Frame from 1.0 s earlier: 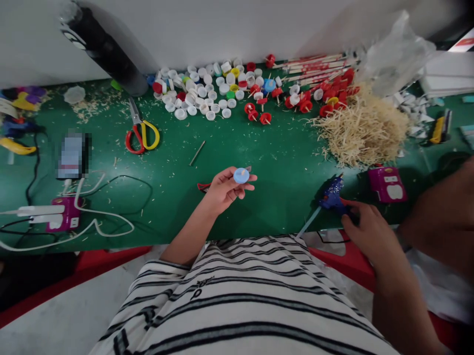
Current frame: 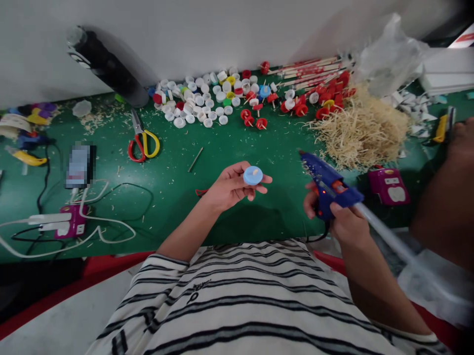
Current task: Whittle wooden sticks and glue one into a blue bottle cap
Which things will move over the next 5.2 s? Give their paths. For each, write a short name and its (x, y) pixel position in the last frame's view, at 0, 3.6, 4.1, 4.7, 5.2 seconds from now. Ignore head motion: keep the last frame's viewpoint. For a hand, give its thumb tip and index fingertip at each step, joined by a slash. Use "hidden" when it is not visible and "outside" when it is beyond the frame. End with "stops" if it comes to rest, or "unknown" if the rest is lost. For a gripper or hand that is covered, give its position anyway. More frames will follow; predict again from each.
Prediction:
blue hot glue gun: (331, 184) hidden hidden (313, 202) (313, 202)

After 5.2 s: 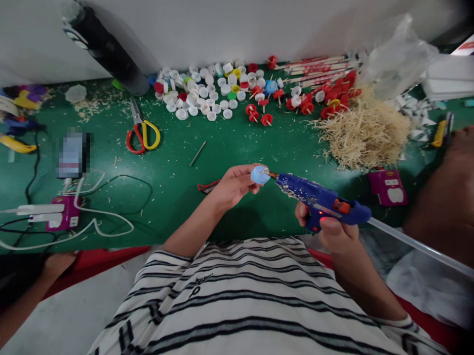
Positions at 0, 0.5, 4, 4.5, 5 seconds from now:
left hand: (261, 174)/(264, 176) (261, 173)/(266, 175) (257, 171)/(253, 186) (258, 171)/(252, 187) (256, 171)/(256, 187)

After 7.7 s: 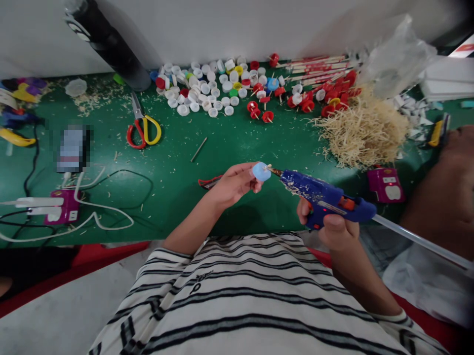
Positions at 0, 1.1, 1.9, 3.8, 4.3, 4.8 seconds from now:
left hand: (259, 168)/(265, 173) (259, 171)/(266, 173) (260, 175)/(267, 175) (261, 180)/(261, 179) stops

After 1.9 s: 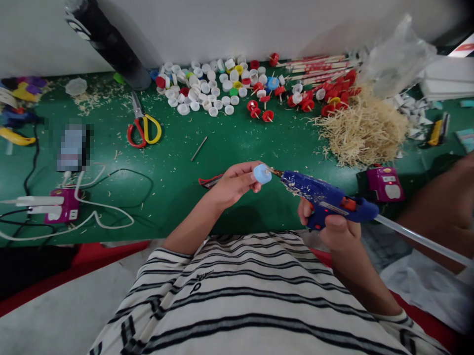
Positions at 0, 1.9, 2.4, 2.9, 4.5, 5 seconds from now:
left hand: (260, 174)/(268, 173) (261, 178)/(261, 177) (263, 178)/(261, 178) (263, 179)/(259, 179) (260, 174)/(262, 181) (259, 171)/(264, 179)

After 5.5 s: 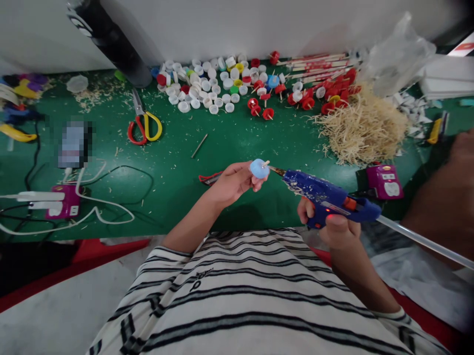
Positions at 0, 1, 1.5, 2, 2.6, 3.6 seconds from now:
right hand: (333, 216)/(310, 217) (327, 216)/(307, 209) (329, 217)/(308, 208) (325, 214)/(306, 207) (317, 220)/(300, 210) (328, 212)/(308, 206)

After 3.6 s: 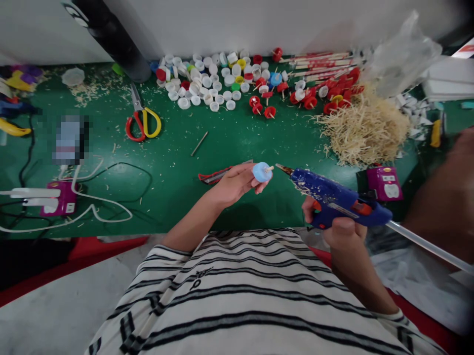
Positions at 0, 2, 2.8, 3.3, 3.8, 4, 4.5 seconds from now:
left hand: (268, 170)/(252, 186) (272, 165)/(257, 182) (274, 167)/(258, 182) (274, 166)/(258, 183) (263, 158)/(248, 183) stops
right hand: (330, 215)/(309, 207) (346, 226)/(308, 211) (357, 230)/(314, 210) (349, 227)/(310, 201) (345, 227)/(311, 210) (339, 221)/(307, 205) (341, 231)/(304, 208)

